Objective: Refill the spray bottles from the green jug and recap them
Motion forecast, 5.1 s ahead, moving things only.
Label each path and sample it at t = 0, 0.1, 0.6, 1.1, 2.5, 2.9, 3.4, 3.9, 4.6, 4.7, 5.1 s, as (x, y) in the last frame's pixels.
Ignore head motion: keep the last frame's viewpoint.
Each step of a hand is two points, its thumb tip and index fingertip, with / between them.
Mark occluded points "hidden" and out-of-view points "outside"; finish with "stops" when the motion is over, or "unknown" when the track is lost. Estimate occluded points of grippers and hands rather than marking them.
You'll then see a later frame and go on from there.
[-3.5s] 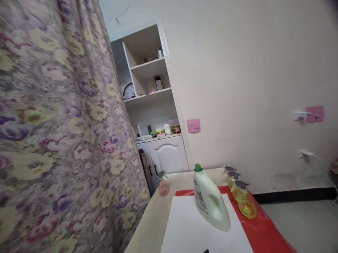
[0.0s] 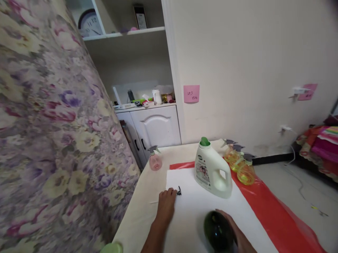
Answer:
dark green bottle: (219, 231) (208, 222) (196, 211) (194, 208) (198, 209) (196, 212) stops
pale green detergent jug: (211, 169) (211, 169) (211, 169) (211, 169) (218, 171) (263, 210) (266, 224) (264, 220) (261, 214) stops
left hand: (171, 200)/(178, 192) (171, 199)/(178, 192) (179, 200)/(183, 192) (186, 205)/(190, 201) (199, 222)/(194, 192) (196, 209)/(195, 192) (197, 205)/(198, 194) (199, 204)/(200, 196) stops
right hand: outside/(216, 212) (208, 245)/(207, 204) (194, 228)/(201, 196) (197, 229)/(204, 194) (224, 168)/(231, 173) (260, 197)/(259, 190) (259, 220)/(244, 192) unknown

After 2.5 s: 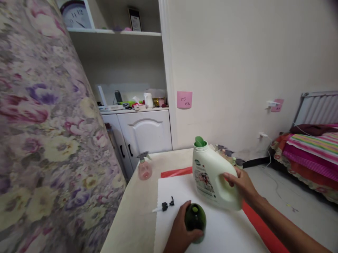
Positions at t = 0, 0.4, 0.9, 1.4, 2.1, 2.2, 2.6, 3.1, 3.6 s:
pale green detergent jug: (215, 178) (263, 217) (266, 232) (263, 227) (260, 222) stops
left hand: (197, 237)/(190, 202) (195, 221)/(193, 202) (197, 217)/(197, 204) (198, 216)/(199, 206) stops
right hand: (223, 174)/(228, 179) (261, 202)/(258, 194) (262, 226)/(244, 198) unknown

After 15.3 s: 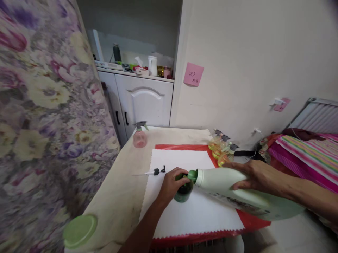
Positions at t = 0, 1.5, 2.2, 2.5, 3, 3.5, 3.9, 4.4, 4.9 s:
black pump head with tube: (157, 171) (157, 171) (160, 170) (159, 168) (158, 158) (174, 158) (184, 172) (181, 172) (186, 171)
left hand: (188, 180)/(190, 176) (184, 184)/(188, 174) (158, 172)/(161, 169) (154, 175)/(159, 172) (162, 163)/(157, 154) (181, 163)/(175, 155) (188, 175)/(187, 166) (187, 178)/(186, 170) (191, 177)/(190, 168)

